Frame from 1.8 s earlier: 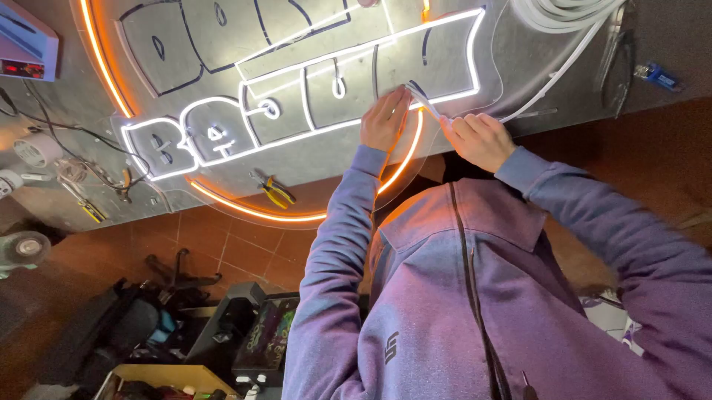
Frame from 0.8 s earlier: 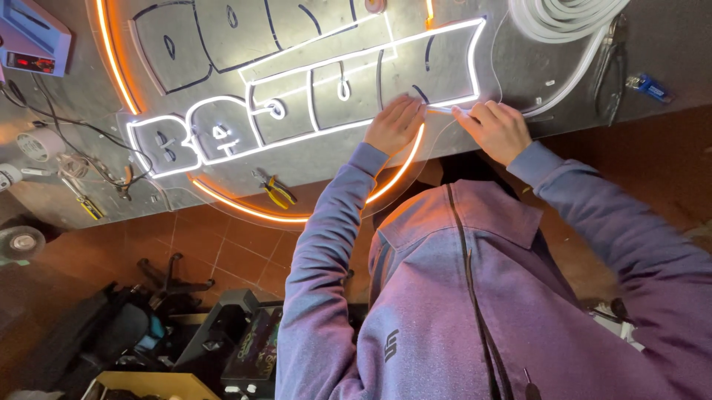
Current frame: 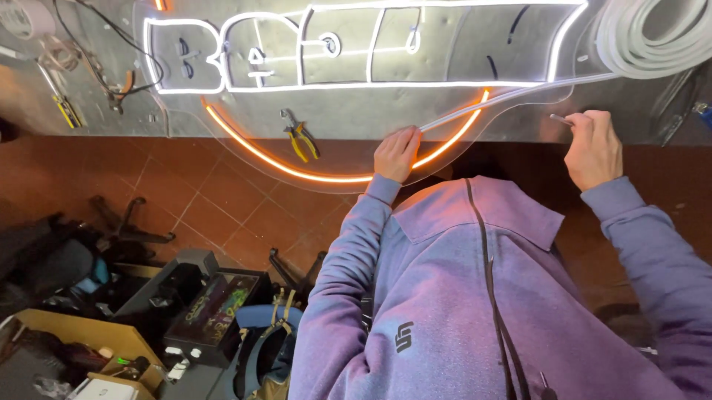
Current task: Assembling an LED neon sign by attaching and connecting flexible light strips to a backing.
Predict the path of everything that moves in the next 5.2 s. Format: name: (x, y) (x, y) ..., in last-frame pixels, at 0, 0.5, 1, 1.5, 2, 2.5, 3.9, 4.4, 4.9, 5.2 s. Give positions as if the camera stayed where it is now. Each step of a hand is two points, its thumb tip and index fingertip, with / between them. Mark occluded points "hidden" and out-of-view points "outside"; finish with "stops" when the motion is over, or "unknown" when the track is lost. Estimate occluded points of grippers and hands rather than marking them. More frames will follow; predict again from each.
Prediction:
coiled white LED neon strip: (651, 53) (601, 53) (574, 50) (577, 48) (593, 48) (605, 49) (620, 42) stops
short piece of white LED strip: hidden hidden hidden hidden hidden hidden (372, 141) (362, 161) (363, 167) (358, 173)
thin metal craft knife: (563, 120) (415, 129) (413, 131) (415, 132) (414, 132) (416, 138) (395, 149) (368, 168) (373, 170) (368, 175)
left hand: (416, 138)/(418, 128) (404, 134)/(406, 133) (405, 133)/(405, 137) (406, 131)/(408, 128) (407, 136)/(410, 127) (411, 139)/(412, 131) (368, 143)/(380, 145) (357, 165)/(369, 169) (358, 170)/(371, 173) (353, 174)/(370, 179)
right hand: (574, 128)/(571, 118) (434, 142)/(419, 126) (430, 146)/(420, 131) (433, 145)/(421, 132) (434, 149)/(418, 133) (434, 152)/(418, 138) (415, 158)/(409, 150) (383, 164)/(388, 173) (391, 169)/(397, 176) (384, 175)/(391, 186)

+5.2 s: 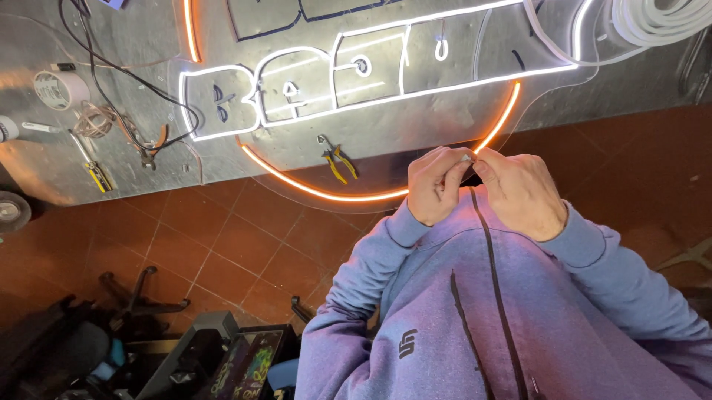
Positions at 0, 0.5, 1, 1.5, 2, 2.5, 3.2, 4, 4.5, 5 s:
short piece of white LED strip: (465, 158) (472, 160) (486, 166) (490, 171) (492, 178) (487, 178) (487, 177) (498, 171) (493, 184) (489, 204)
thin metal craft knife: (475, 158) (480, 161) (494, 167) (497, 172) (498, 179) (493, 178) (493, 176) (515, 175) (555, 170) (513, 171)
left hand: (462, 158)/(475, 162) (475, 161)/(479, 163) (488, 167)/(490, 170) (490, 173)/(498, 176) (491, 185)/(497, 180) (483, 187)/(492, 183) (487, 184)/(493, 177) (497, 175)/(497, 175) (492, 192)/(485, 191) (486, 209)/(493, 192)
right hand: (479, 161)/(479, 172) (485, 162)/(486, 178) (499, 167)/(501, 184) (501, 170)/(506, 186) (500, 179)/(505, 196) (493, 175)/(495, 191) (494, 174)/(498, 191) (497, 179)/(500, 187) (499, 187)/(505, 179) (487, 198)/(497, 205)

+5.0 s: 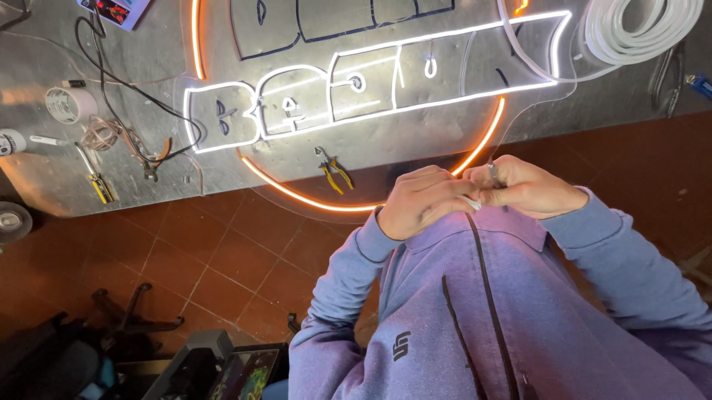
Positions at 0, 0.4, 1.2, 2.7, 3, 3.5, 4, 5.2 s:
short piece of white LED strip: (472, 203) (471, 204) (469, 182) (475, 191) (476, 192) (476, 190) (474, 190) (437, 168)
thin metal craft knife: (493, 172) (477, 175) (489, 185) (490, 192) (490, 193) (489, 191) (489, 188) (474, 162)
left hand: (468, 207)/(474, 192) (473, 206)/(477, 194) (469, 187)/(468, 178) (470, 201)/(473, 186) (473, 202)/(473, 188) (473, 202)/(473, 185) (473, 201)/(472, 184) (442, 172)/(435, 163)
right hand: (470, 199)/(480, 206) (473, 193)/(479, 205) (504, 194)/(485, 179) (501, 204)/(479, 186) (500, 205)/(477, 187) (500, 205)/(475, 185) (496, 198)/(478, 186) (451, 174)/(447, 171)

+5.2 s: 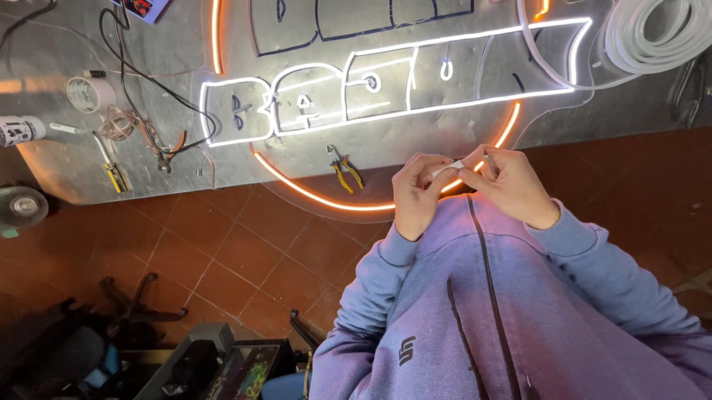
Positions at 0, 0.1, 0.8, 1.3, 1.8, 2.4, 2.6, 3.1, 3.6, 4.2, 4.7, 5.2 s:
short piece of white LED strip: (451, 167) (454, 165) (462, 170) (466, 174) (470, 180) (480, 180) (484, 179) (481, 183) (481, 182) (479, 181) (476, 176) (485, 177)
thin metal craft knife: (488, 162) (492, 163) (472, 174) (475, 176) (484, 179) (486, 180) (488, 181) (489, 182) (487, 182) (485, 181) (481, 177) (535, 172)
left hand: (456, 171)/(449, 162) (460, 172)/(459, 165) (464, 171)/(470, 175) (469, 174)/(476, 175) (479, 178)/(490, 177) (484, 180)/(494, 174) (486, 183)/(494, 173) (483, 187)/(494, 175) (481, 186)/(492, 175) (480, 185)/(491, 176) (478, 179)/(486, 171) (484, 185)/(478, 186)
right hand: (464, 174)/(460, 170) (467, 173)/(464, 170) (479, 174)/(477, 183) (480, 179)/(485, 186) (489, 183)/(499, 193) (489, 183)/(497, 196) (490, 182)/(496, 195) (488, 179)/(489, 196) (487, 180)/(490, 196) (484, 181)/(492, 194) (485, 175)/(491, 192) (483, 191)/(493, 170)

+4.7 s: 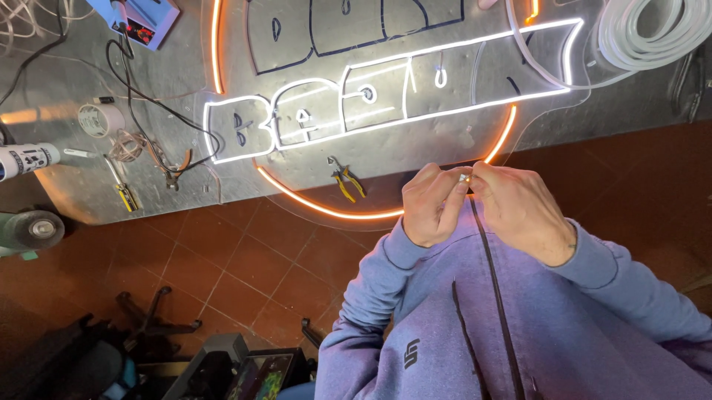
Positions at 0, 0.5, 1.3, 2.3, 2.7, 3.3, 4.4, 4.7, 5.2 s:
short piece of white LED strip: (463, 179) (472, 179) (476, 212) (466, 180) (473, 188) (477, 192) (470, 200) (472, 203) (478, 206)
thin metal craft knife: (471, 179) (521, 172) (492, 178) (499, 185) (505, 197) (516, 177) (519, 205) (519, 208) (499, 210)
left hand: (464, 182)/(473, 173) (470, 187)/(466, 189) (470, 211)/(486, 201) (470, 187)/(458, 156) (479, 200)/(473, 179) (485, 201)/(481, 181) (482, 207)/(476, 194) (484, 210)/(480, 199) (481, 217)/(479, 200)
right hand: (473, 177)/(481, 194) (471, 193)/(480, 172) (473, 205)/(482, 210) (509, 196)/(501, 180) (514, 207)/(502, 196) (501, 197)/(486, 192) (507, 213)/(490, 195) (523, 217)/(495, 195) (512, 220)/(497, 204)

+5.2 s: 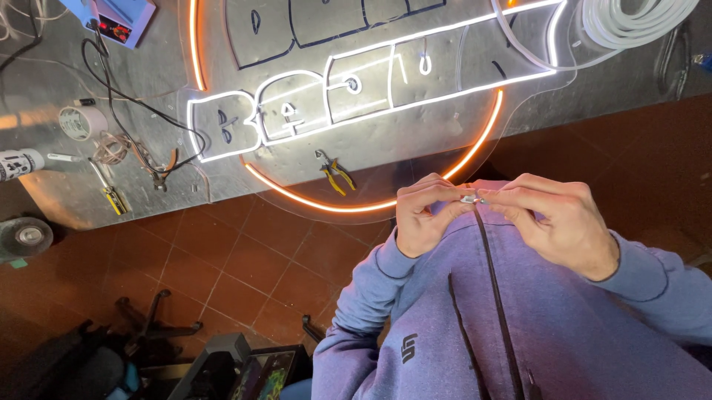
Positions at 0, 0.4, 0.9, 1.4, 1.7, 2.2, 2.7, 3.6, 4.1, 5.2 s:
coiled white LED neon strip: (627, 28) (627, 28) (627, 28) (627, 28) (627, 28) (627, 28) (627, 28) (627, 28) (627, 28) (657, 33)
short piece of white LED strip: (468, 199) (469, 199) (472, 200) (472, 203) (476, 201) (477, 202) (477, 203) (454, 190) (433, 186) (415, 145)
thin metal craft knife: (489, 202) (488, 201) (490, 202) (491, 203) (494, 203) (493, 204) (497, 198) (545, 127) (433, 132) (467, 126)
left hand: (472, 210)/(470, 193) (474, 210)/(471, 197) (475, 211)/(475, 196) (475, 213)/(470, 196) (479, 214)/(477, 196) (476, 215)/(478, 200) (478, 210)/(476, 199) (456, 199)/(451, 197) (439, 192)/(431, 178) (432, 141)/(416, 141)
right hand: (503, 211)/(487, 196) (496, 208)/(483, 197) (499, 206)/(481, 192) (494, 214)/(479, 198) (495, 210)/(485, 200) (501, 210)/(487, 200) (490, 203)/(485, 217) (514, 139)/(516, 136) (444, 142)/(433, 132) (531, 66)/(546, 49)

